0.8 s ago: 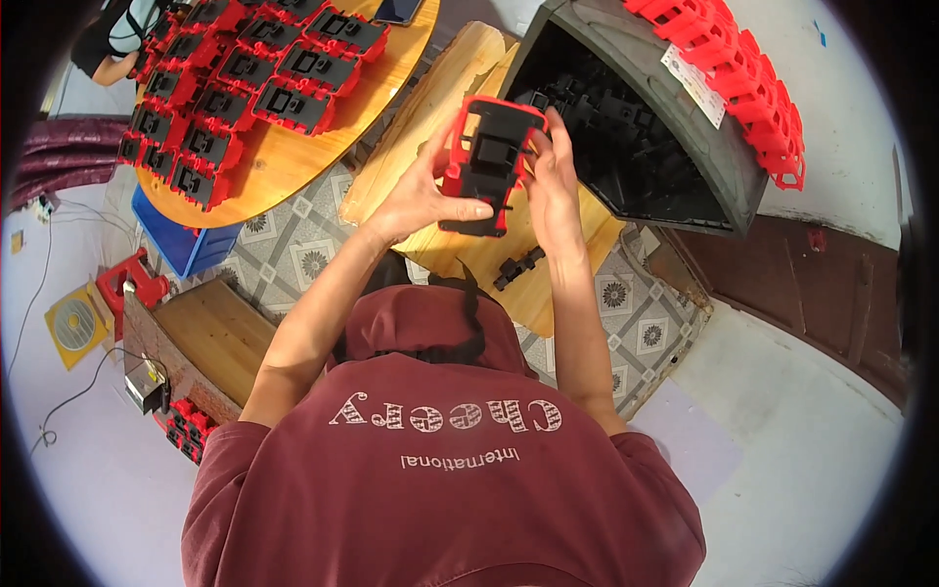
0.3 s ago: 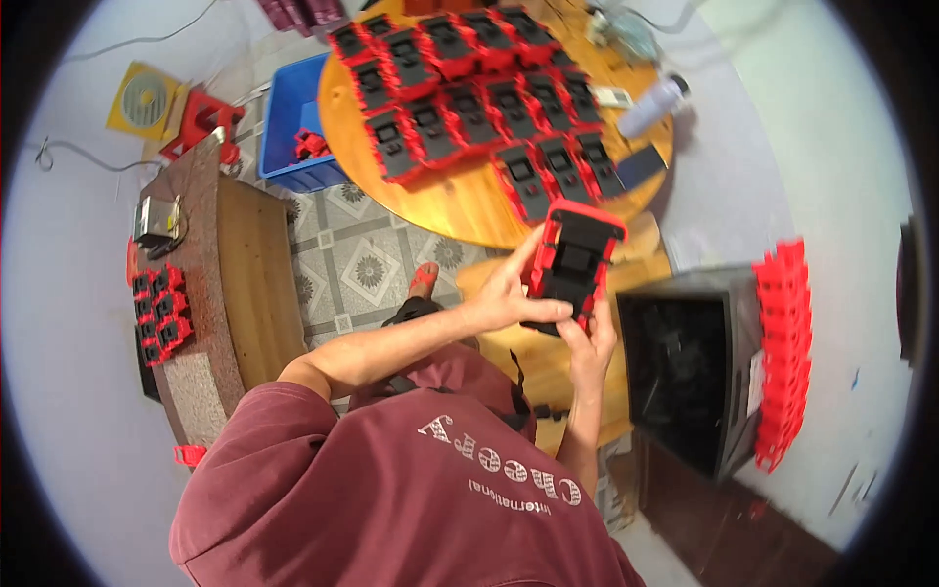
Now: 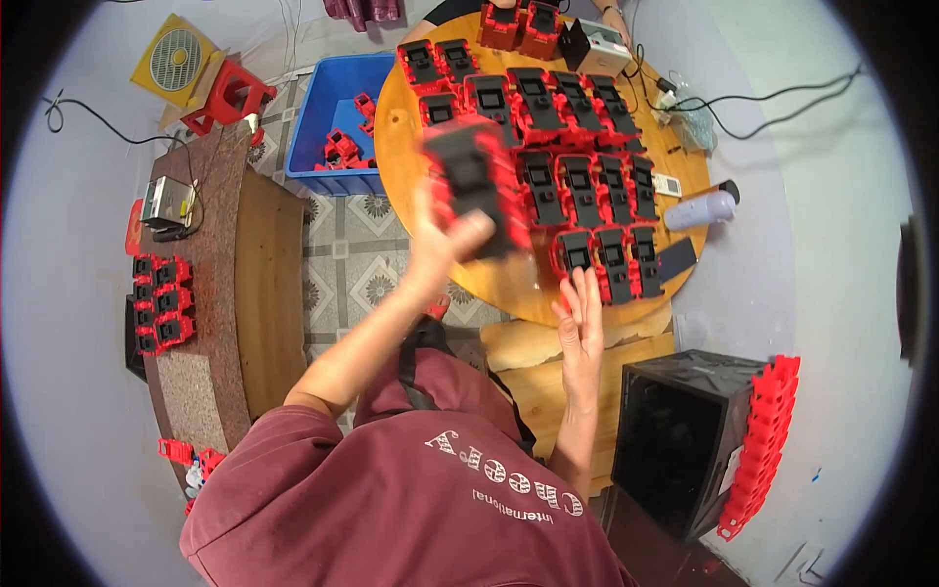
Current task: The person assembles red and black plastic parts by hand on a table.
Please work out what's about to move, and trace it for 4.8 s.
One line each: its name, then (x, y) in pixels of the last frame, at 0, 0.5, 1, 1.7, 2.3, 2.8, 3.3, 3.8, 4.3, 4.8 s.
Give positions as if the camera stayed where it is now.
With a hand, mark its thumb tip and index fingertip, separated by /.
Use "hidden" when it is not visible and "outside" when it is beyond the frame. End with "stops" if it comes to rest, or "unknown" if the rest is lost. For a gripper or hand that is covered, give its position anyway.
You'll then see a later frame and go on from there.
stack of assembled red and black cases: (475, 188) (500, 30) (499, 67) hidden hidden hidden hidden hidden hidden hidden
black ribbed plastic insert: (539, 464) (539, 464) (542, 464) (547, 465) (592, 413) stops
red plastic frame: (784, 364) (784, 364) (784, 364) (784, 364) (784, 364) (776, 376) (753, 380) (554, 403) (574, 409) (595, 392)
red plastic frame: (779, 380) (779, 380) (779, 380) (779, 380) (779, 380) (772, 392) (757, 396) (558, 414) (585, 441) (554, 448)
left hand: (486, 223)/(444, 174) (510, 35)/(503, 32) (509, 68)/(502, 73) (509, 48)/(499, 20) (621, 407)/(640, 380) (769, 402)/(766, 368) (753, 399)/(740, 372) (570, 387)/(558, 363) (573, 403)/(588, 388) (569, 432)/(573, 417)
right hand: (563, 319)/(589, 278) (558, 347)/(566, 335) (550, 405)/(558, 400) (531, 456)/(541, 469) (639, 483)/(652, 492) (741, 435)/(775, 436) (734, 445)/(774, 443) (571, 409)/(578, 397) (586, 444)/(592, 444) (578, 445)/(567, 436)

